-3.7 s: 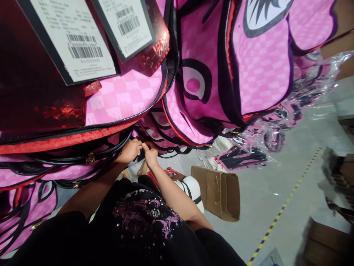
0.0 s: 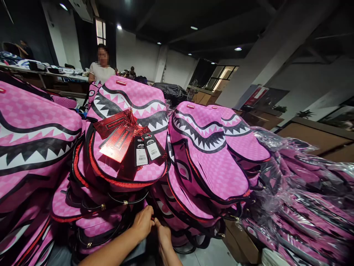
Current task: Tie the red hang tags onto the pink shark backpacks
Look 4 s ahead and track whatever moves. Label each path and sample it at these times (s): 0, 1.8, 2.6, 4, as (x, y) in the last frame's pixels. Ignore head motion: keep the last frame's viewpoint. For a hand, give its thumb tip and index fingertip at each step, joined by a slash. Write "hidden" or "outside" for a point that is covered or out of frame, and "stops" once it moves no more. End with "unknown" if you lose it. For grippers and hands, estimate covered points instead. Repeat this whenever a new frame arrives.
red and black hang tag set: hidden (190, 259) (176, 245) (179, 254)
left hand: (151, 228)/(154, 217) (168, 236)/(170, 224) (174, 237)/(176, 239) (181, 244)/(180, 247)
right hand: (148, 221)/(150, 230) (195, 253)/(192, 254) (185, 242)/(181, 239) (186, 243)/(186, 248)

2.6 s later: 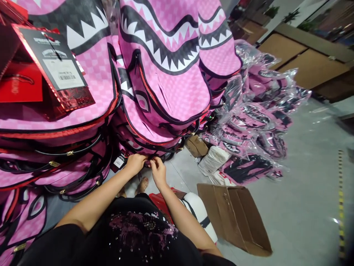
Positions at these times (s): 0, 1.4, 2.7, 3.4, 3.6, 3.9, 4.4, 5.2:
left hand: (145, 160)/(148, 161) (149, 162)/(149, 164) (148, 166)/(151, 166) (151, 163)/(152, 164) (152, 163)/(154, 163) stops

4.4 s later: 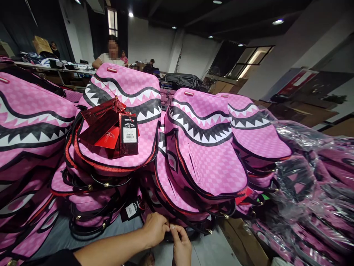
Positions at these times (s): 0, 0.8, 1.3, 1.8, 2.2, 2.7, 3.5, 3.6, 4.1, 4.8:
red and black hang tag set: hidden hidden hidden hidden hidden (137, 132) (112, 124) (110, 120) (149, 96) (128, 247)
bunch of red and black hang tags: (110, 127) (110, 127) (110, 127) (110, 127) (114, 131) (124, 130) (121, 138) (123, 141) (120, 132) (121, 143)
left hand: (167, 228)/(169, 230) (169, 230)/(171, 230) (170, 230)/(172, 230) (121, 161)/(124, 160) (118, 94)/(114, 98) (116, 93)/(118, 92) (115, 99)/(117, 98) (117, 99)/(118, 99) (115, 94)/(113, 95) (135, 230)/(139, 230)

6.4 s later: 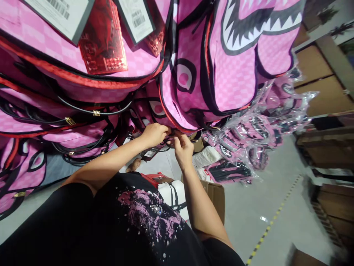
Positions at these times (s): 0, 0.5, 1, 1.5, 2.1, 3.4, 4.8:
red and black hang tag set: (160, 143) (147, 153) (153, 151) (163, 147) (163, 147) (162, 146) (168, 147)
left hand: (165, 132)/(170, 134) (158, 140)/(164, 132) (166, 142)/(167, 142) (171, 142)/(169, 143) (168, 140)/(166, 142) (170, 135)/(169, 137) (176, 145)/(173, 145)
right hand: (174, 136)/(172, 134) (173, 141)/(172, 144) (173, 141)/(173, 141) (175, 136)/(174, 139) (173, 137)/(171, 140) (175, 133)/(175, 136) (180, 143)/(179, 146)

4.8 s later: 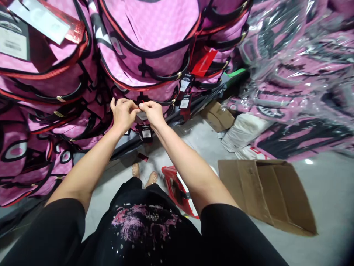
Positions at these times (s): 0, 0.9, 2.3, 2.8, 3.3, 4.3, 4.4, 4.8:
red and black hang tag set: (143, 157) (143, 157) (148, 159) (152, 159) (166, 163) (147, 165) (147, 163) (141, 158)
left hand: (138, 109)/(139, 110) (137, 110)/(137, 111) (148, 159)/(150, 154) (157, 153)/(156, 153) (183, 153)/(182, 147) (152, 150)/(156, 142) (151, 148)/(156, 140) (143, 139)/(149, 137)

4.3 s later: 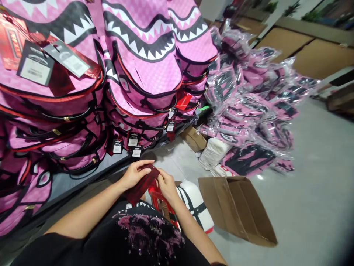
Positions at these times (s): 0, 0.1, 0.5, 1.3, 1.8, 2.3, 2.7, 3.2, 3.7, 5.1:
red and black hang tag set: (142, 185) (142, 183) (135, 176) (128, 151) (119, 136) (128, 120) (131, 121) (134, 122) (136, 124) (139, 123)
left hand: (151, 170)/(154, 162) (150, 168)/(153, 160) (143, 159)/(148, 158) (127, 137)/(130, 140) (123, 111)/(128, 109) (135, 102)/(140, 105) (129, 109)/(134, 104) (137, 110)/(143, 111) (140, 105)/(143, 107) (140, 108)/(141, 109)
right hand: (156, 173)/(150, 173) (154, 171)/(149, 173) (145, 163)/(139, 164) (128, 137)/(126, 135) (144, 106)/(143, 105) (145, 106)/(143, 106) (147, 108)/(147, 112) (140, 99)/(143, 105) (142, 98)/(144, 104) (141, 102)/(141, 106)

